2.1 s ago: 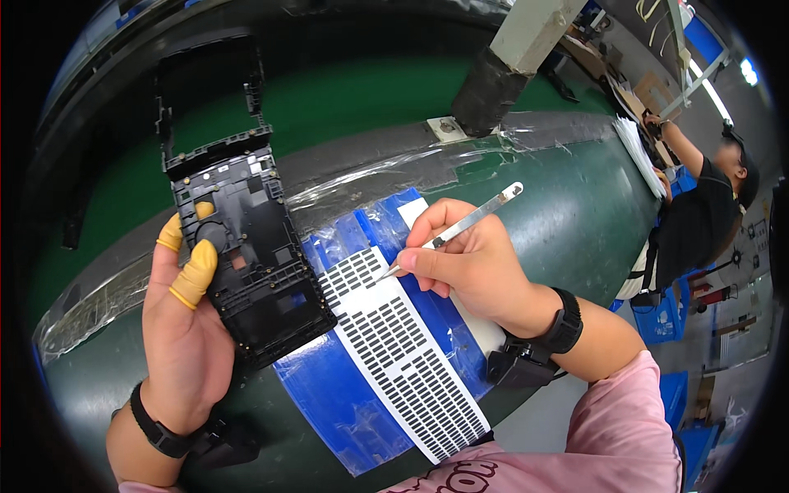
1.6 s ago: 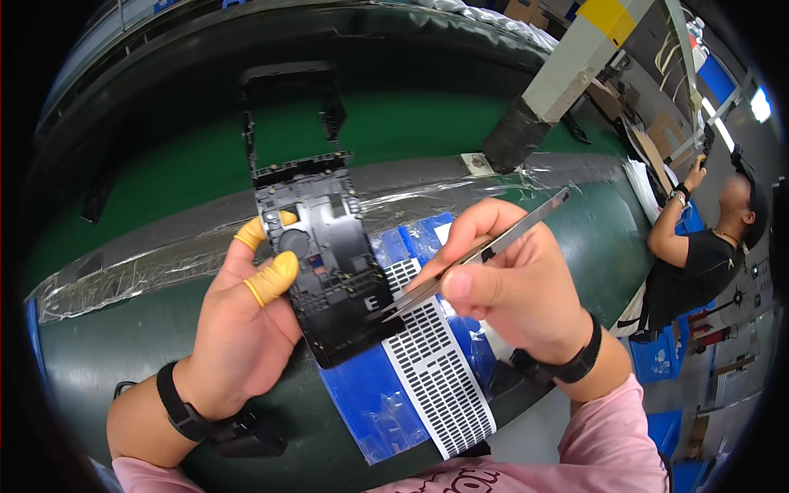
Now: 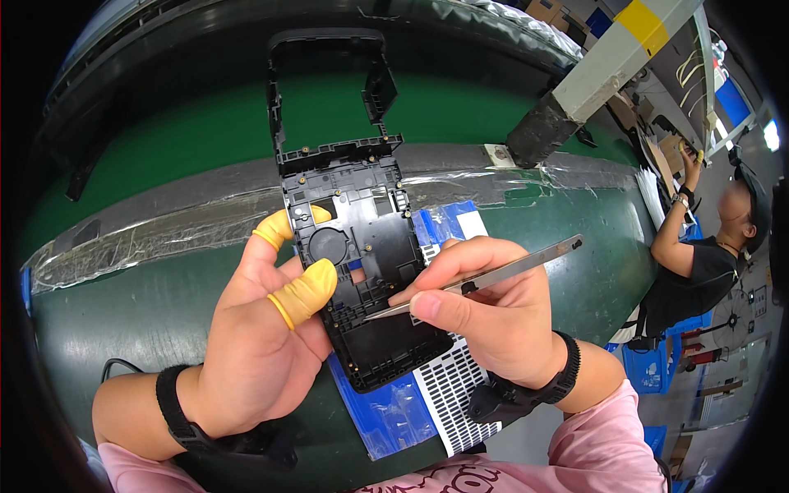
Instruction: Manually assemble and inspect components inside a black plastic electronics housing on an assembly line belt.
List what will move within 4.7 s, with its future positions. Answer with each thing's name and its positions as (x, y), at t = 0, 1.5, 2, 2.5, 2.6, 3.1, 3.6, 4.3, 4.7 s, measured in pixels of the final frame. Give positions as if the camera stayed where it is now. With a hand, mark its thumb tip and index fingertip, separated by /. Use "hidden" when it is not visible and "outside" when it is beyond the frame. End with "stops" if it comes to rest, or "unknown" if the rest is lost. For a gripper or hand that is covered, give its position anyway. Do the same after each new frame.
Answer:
metal tweezers: (478, 280) (499, 235) (511, 237) (485, 267) (482, 271) (483, 272) (474, 275) (592, 186) (542, 183)
black plastic housing: (351, 228) (286, 203) (308, 206) (363, 228) (366, 230) (364, 230) (359, 235) (283, 105) (235, 79)
left hand: (328, 259)/(327, 211) (267, 205)/(267, 153) (261, 191)/(283, 157) (303, 240)/(333, 193) (304, 243)/(334, 197) (311, 252)/(336, 201) (311, 269)/(329, 210) (263, 76)/(267, 61) (210, 176)/(209, 123)
right hand: (420, 306)/(421, 279) (471, 241)/(465, 241) (484, 245)/(477, 233) (442, 284)/(443, 240) (443, 277)/(453, 243) (444, 286)/(443, 245) (433, 290)/(432, 250) (582, 166)/(570, 160) (519, 167)/(512, 167)

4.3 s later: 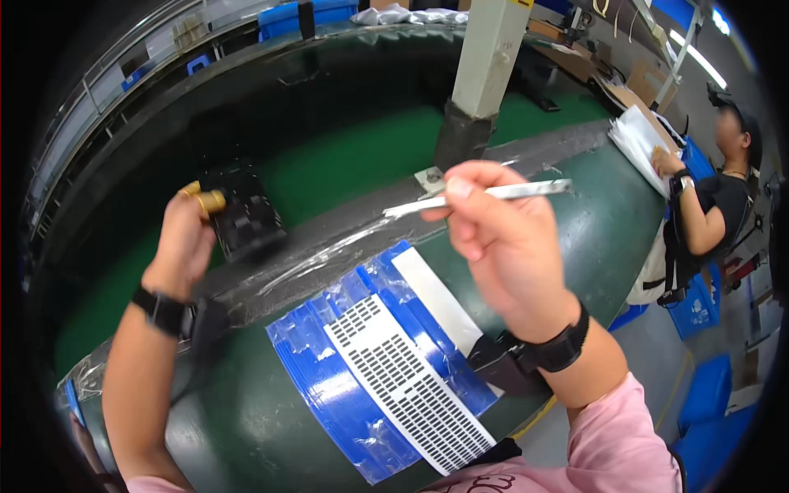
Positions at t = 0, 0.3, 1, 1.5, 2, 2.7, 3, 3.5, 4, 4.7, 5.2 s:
metal tweezers: (483, 196) (453, 204) (440, 214) (464, 187) (476, 209) (403, 254) (426, 254) (437, 242) (422, 272) (416, 267) (370, 321)
black plastic housing: (240, 203) (199, 191) stops
black plastic housing: hidden hidden (408, 119) (408, 119) (408, 119) (381, 131) (319, 99) (230, 265) (202, 268) (232, 286) (262, 305)
left hand: (209, 194)/(210, 176) (196, 285)/(184, 244) (199, 329)/(212, 305) (219, 338)/(232, 312) (182, 341)/(192, 330) (380, 120)/(366, 131) (303, 85)/(302, 87) (198, 246)/(211, 237) (169, 271)/(189, 237) (208, 277)/(220, 241) (239, 310)/(262, 271)
right hand: (458, 183)/(452, 179) (420, 200)/(418, 201) (439, 209)/(435, 215) (487, 175)/(477, 173) (477, 214)/(455, 205) (391, 267)/(380, 269) (411, 274)/(391, 269) (416, 248)/(405, 253) (400, 290)/(399, 281) (410, 274)/(398, 254) (362, 337)/(349, 306)

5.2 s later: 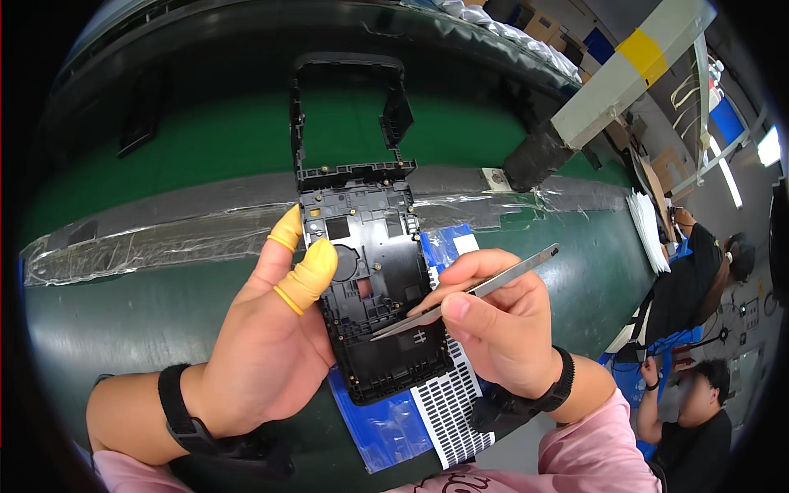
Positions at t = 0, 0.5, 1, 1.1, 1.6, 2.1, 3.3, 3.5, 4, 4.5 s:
metal tweezers: (469, 295) (472, 298) (478, 296) (494, 274) (476, 271) (478, 269) (481, 284) stops
black plastic housing: (364, 240) (364, 243) (362, 236) (355, 224) (304, 184) (316, 207) (376, 260) stops
left hand: (320, 237)/(335, 199) (318, 241)/(334, 200) (362, 359)/(325, 199) (351, 342)/(317, 187) (270, 207)/(271, 142) (253, 171)/(312, 161) (324, 243)/(366, 220) (323, 243)/(366, 220) (326, 243)/(364, 220) (381, 323)/(359, 223)
right hand: (453, 310)/(446, 273) (455, 315)/(447, 279) (457, 307)/(449, 270) (482, 279)/(471, 250) (460, 277)/(455, 264) (464, 270)/(456, 258) (459, 290)/(455, 267) (462, 291)/(456, 267) (461, 298)/(453, 270) (466, 283)/(456, 261)

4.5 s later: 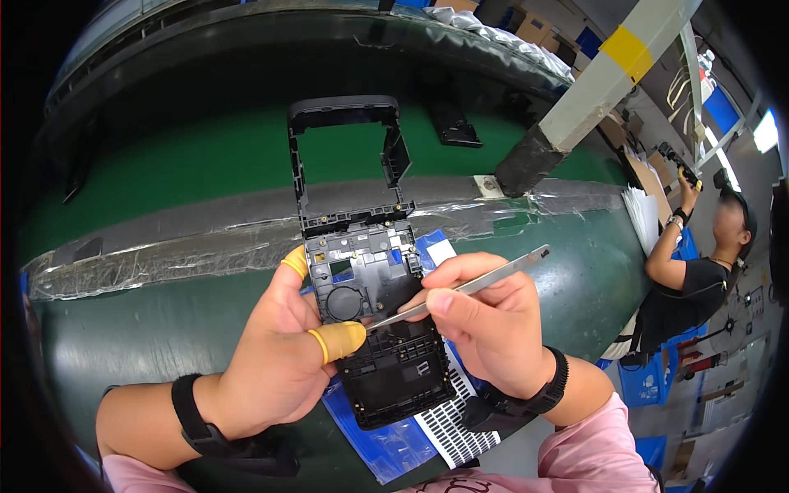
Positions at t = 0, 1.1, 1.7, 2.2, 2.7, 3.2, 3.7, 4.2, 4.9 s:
metal tweezers: (462, 290) (496, 272) (472, 257) (472, 257) (488, 302) (470, 312) (472, 311) (485, 260) (467, 263)
black plastic housing: (366, 271) hidden (179, 129) stops
black plastic housing: (452, 122) (378, 90) (300, 231) (316, 231) (346, 263) (348, 276) (349, 276) (304, 223) (308, 234)
left hand: (371, 333)/(349, 240) (378, 63)/(365, 62) (239, 202)/(267, 187) (267, 218)/(278, 198) (317, 282)/(328, 237) (334, 303)/(332, 252) (357, 337)/(325, 251) (303, 284)/(263, 185) (260, 224)/(275, 186)
right hand: (450, 293)/(439, 273) (480, 281)/(463, 267) (449, 268)/(450, 257) (448, 270)/(448, 260) (461, 323)/(462, 290) (445, 326)/(443, 294) (440, 329)/(435, 299) (467, 267)/(464, 247) (452, 272)/(446, 255)

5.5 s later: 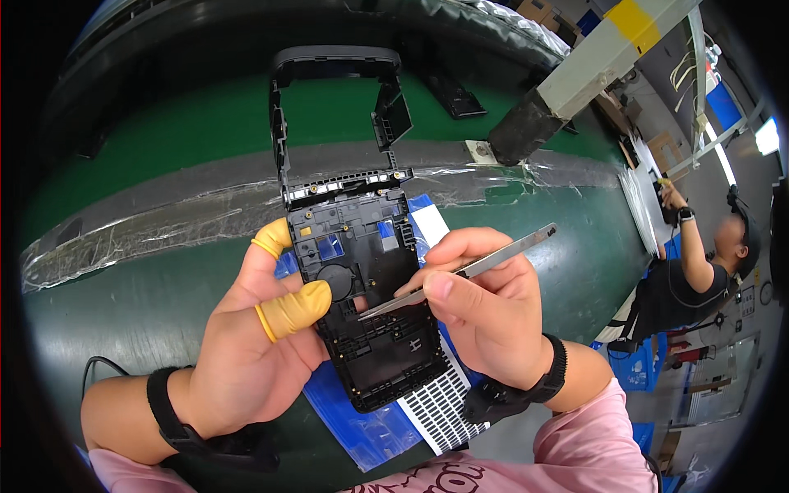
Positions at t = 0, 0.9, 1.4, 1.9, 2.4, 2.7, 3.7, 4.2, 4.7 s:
metal tweezers: (462, 274) (459, 275) (568, 218) (490, 237) (462, 220) (460, 222) (485, 264) stops
black plastic housing: (355, 244) (344, 247) (315, 153) (295, 50) stops
black plastic housing: (454, 94) (454, 94) (454, 94) (402, 83) (390, 77) (361, 152) (368, 216) stops
left hand: (322, 279)/(326, 216) (322, 289)/(328, 217) (287, 160)/(293, 124) (387, 74)/(360, 87) (311, 56)/(320, 55) (235, 124)/(266, 104) (353, 242)/(350, 197) (353, 245)/(350, 198) (385, 308)/(346, 198)
right hand: (440, 282)/(437, 246) (434, 289)/(429, 255) (569, 213)/(563, 193) (464, 246)/(462, 225) (434, 232)/(431, 217) (432, 231)/(428, 217) (464, 272)/(463, 245) (462, 273)/(462, 246) (457, 277)/(452, 247)

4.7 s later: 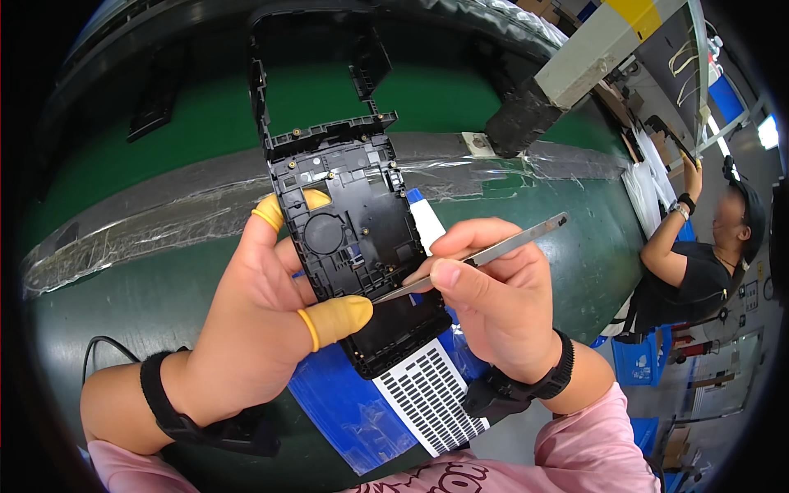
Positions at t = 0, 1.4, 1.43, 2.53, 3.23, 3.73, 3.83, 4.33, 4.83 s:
metal tweezers: (473, 260) (452, 236) (458, 237) (469, 257) (533, 215) (541, 214) (535, 215) (509, 225) (493, 234)
black plastic housing: (343, 212) (278, 153) (285, 159) (354, 216) (340, 216) (208, 89) stops
black plastic housing: hidden (445, 70) (445, 70) (445, 70) (445, 70) (445, 70) (445, 70) (399, 59) (264, 161)
left hand: (368, 308)/(330, 193) (214, 139)/(258, 119) (229, 150)/(269, 126) (335, 262)/(344, 194) (337, 264)/(330, 185) (257, 27)/(245, 11) (336, 25)/(321, 16) (386, 51)/(383, 52) (259, 173)/(261, 136)
right hand: (447, 274)/(441, 243) (438, 246)/(424, 218) (446, 247)/(432, 217) (450, 271)/(440, 229) (535, 210)/(525, 179) (529, 215)/(517, 190) (509, 220)/(501, 199) (485, 231)/(480, 217) (476, 241)/(468, 227)

